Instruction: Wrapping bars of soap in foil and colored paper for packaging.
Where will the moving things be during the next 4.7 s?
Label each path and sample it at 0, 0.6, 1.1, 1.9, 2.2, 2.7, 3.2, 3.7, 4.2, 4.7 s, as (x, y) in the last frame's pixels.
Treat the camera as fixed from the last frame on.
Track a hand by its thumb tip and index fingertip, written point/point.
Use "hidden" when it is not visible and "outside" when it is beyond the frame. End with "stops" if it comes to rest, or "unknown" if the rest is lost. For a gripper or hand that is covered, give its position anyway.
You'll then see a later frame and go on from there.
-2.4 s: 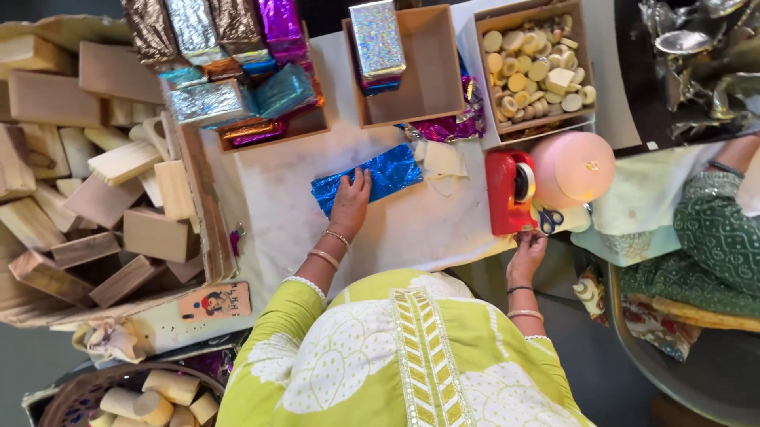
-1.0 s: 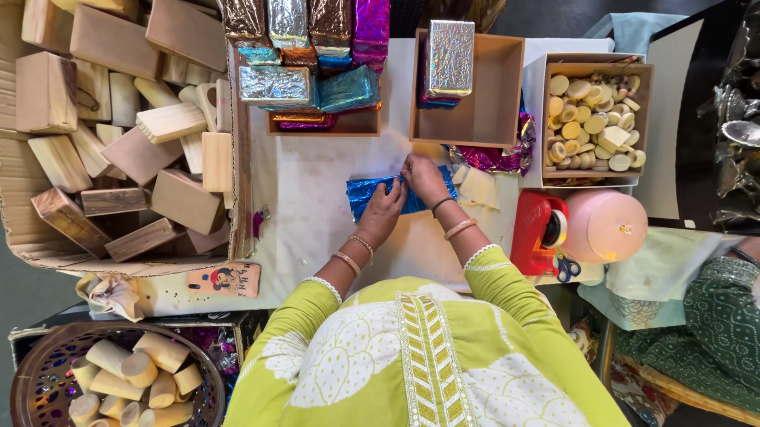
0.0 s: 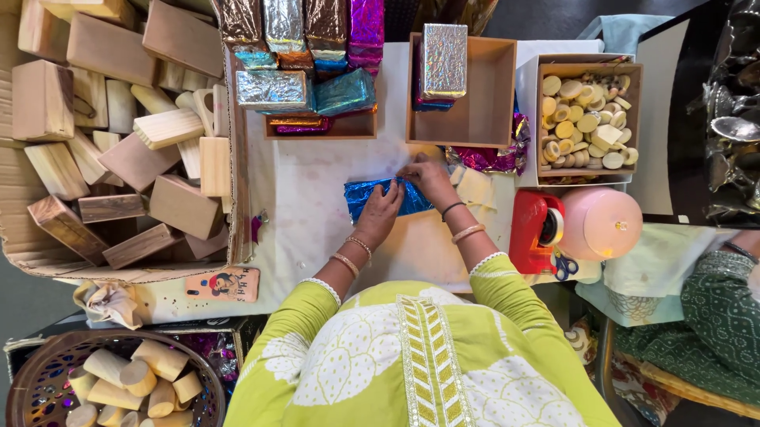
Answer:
blue foil-wrapped bar: (397, 196) (397, 195) (402, 192) (414, 188) (420, 194) (426, 192) stops
left hand: (389, 205)/(400, 183) (386, 206)/(403, 184) (394, 219)/(402, 172) (415, 200)/(403, 163) (416, 192)/(414, 176) (424, 208)/(424, 170) (418, 195)/(419, 179) (428, 198)/(419, 156) (428, 190)/(430, 158) (426, 187)/(429, 167)
right hand: (405, 177)/(401, 171) (418, 176)/(416, 166) (422, 221)/(421, 216) (420, 197)/(425, 165) (423, 202)/(430, 172) (429, 196)/(437, 170) (431, 192)/(438, 170) (431, 190)/(437, 170) (456, 176)/(465, 170) (453, 174)/(462, 163)

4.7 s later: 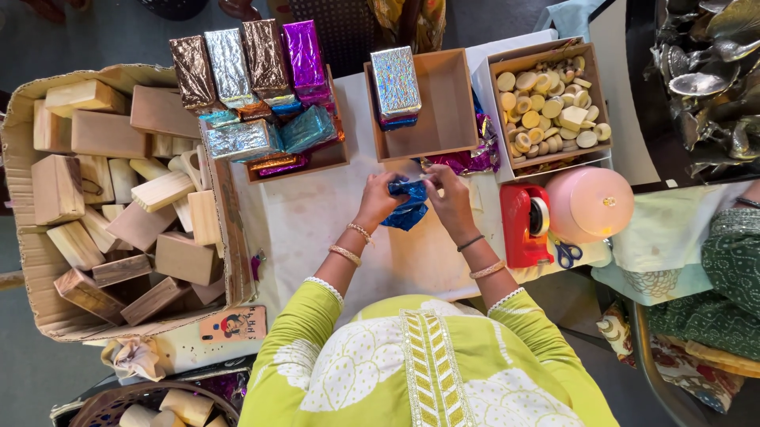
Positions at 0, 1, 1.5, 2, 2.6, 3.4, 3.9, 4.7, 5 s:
left hand: (406, 199)/(404, 180) (400, 185)/(398, 176) (389, 202)/(381, 191) (387, 195)/(383, 190) (392, 201)/(391, 196) (386, 185)/(375, 183) (386, 198)/(385, 193) (406, 221)/(407, 194) (407, 222)/(407, 195)
right hand: (425, 182)/(430, 170) (413, 193)/(414, 186) (413, 197)/(409, 187) (413, 196)/(408, 185) (412, 195)/(407, 184) (411, 194)/(409, 184) (412, 194)/(408, 183) (414, 191)/(411, 177) (410, 186)/(402, 170)

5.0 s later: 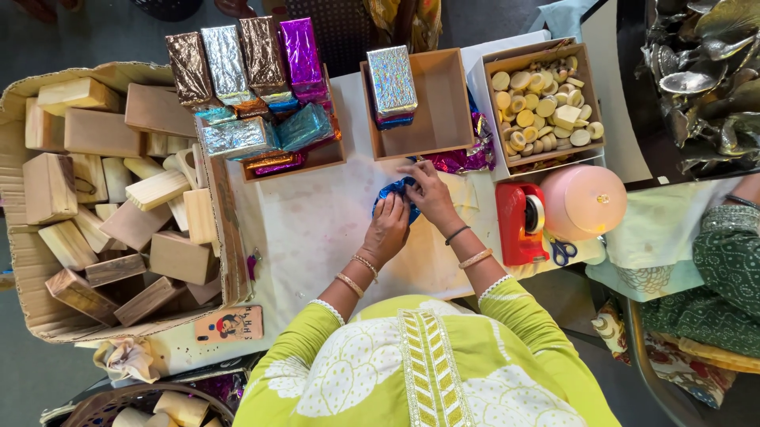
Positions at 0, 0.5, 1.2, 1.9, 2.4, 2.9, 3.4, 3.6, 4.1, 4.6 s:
left hand: (405, 223)/(405, 196) (405, 222)/(406, 196) (393, 198)/(391, 181) (394, 201)/(399, 194) (392, 206)/(405, 187) (395, 192)/(401, 179) (394, 190)/(397, 184) stops
right hand: (408, 187)/(400, 171) (410, 184)/(406, 171) (409, 190)/(409, 182) (419, 202)/(412, 194) (425, 196)/(417, 183) (425, 189)/(412, 179) (406, 192)/(410, 181) (408, 195)/(411, 181) (407, 191)/(412, 181) (415, 190)/(413, 187)

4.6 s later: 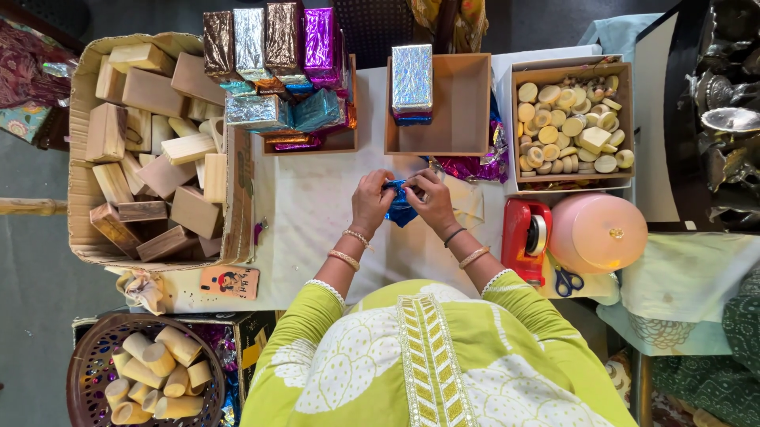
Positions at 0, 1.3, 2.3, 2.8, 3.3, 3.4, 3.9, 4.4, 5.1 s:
left hand: (391, 189)/(391, 180) (378, 193)/(383, 187) (383, 204)/(398, 185) (389, 204)/(402, 186) stops
right hand: (408, 189)/(406, 185) (416, 205)/(409, 186) (463, 233)/(472, 215) (542, 273)/(547, 273) (547, 275)/(553, 272) (542, 275)/(548, 272) (543, 278)/(545, 278) (539, 287)/(542, 289) (424, 194)/(431, 195)

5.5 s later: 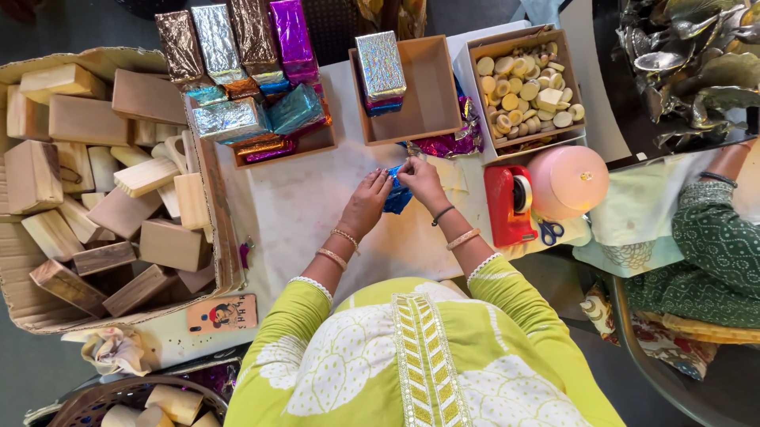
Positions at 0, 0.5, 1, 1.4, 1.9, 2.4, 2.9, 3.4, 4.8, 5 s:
left hand: (380, 194)/(390, 176) (380, 196)/(391, 175) (384, 195)/(392, 171) (396, 202)/(394, 168) (395, 185)/(386, 161) (381, 205)/(364, 188) (379, 203)/(367, 175) (384, 197)/(376, 173) (389, 179)/(377, 179) (389, 179)/(376, 179)
right hand: (399, 174)/(401, 173) (400, 176)/(413, 166) (400, 179)/(413, 168) (406, 184)/(415, 177) (402, 234)/(394, 233) (410, 194)/(406, 178) (395, 198)/(395, 171) (404, 196)/(398, 169) (398, 181)/(409, 158) (403, 183)/(412, 163)

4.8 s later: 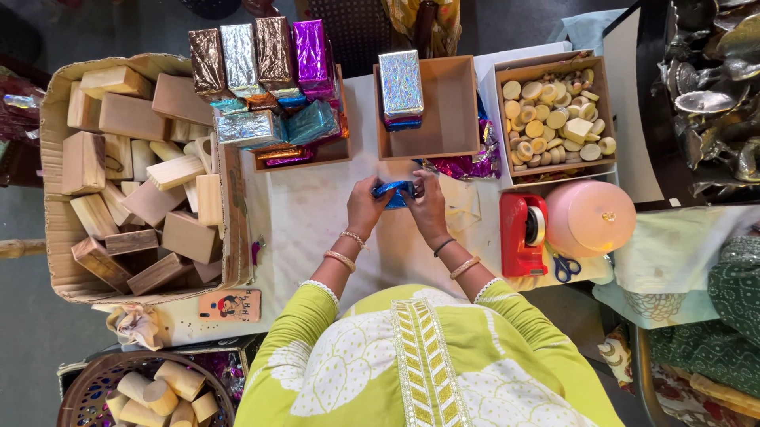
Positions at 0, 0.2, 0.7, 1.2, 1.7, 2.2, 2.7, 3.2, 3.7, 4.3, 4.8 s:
left hand: (394, 190)/(382, 189) (395, 191)/(382, 189) (393, 193)/(380, 188) (389, 189)/(380, 189) (382, 181)/(376, 183) (377, 197)/(367, 200) (379, 204)/(369, 203) (378, 200)/(371, 197) (385, 202)/(382, 199) (387, 214)/(393, 200) (390, 215)/(394, 198)
right hand: (403, 193)/(415, 172) (408, 196)/(417, 177) (405, 198)/(422, 180) (400, 201)/(406, 193) (402, 199)/(396, 191) (403, 204)/(393, 199) (402, 204)/(390, 198) (402, 204)/(391, 197) (401, 203)/(391, 184) (402, 202)/(394, 182) (397, 186)/(389, 175)

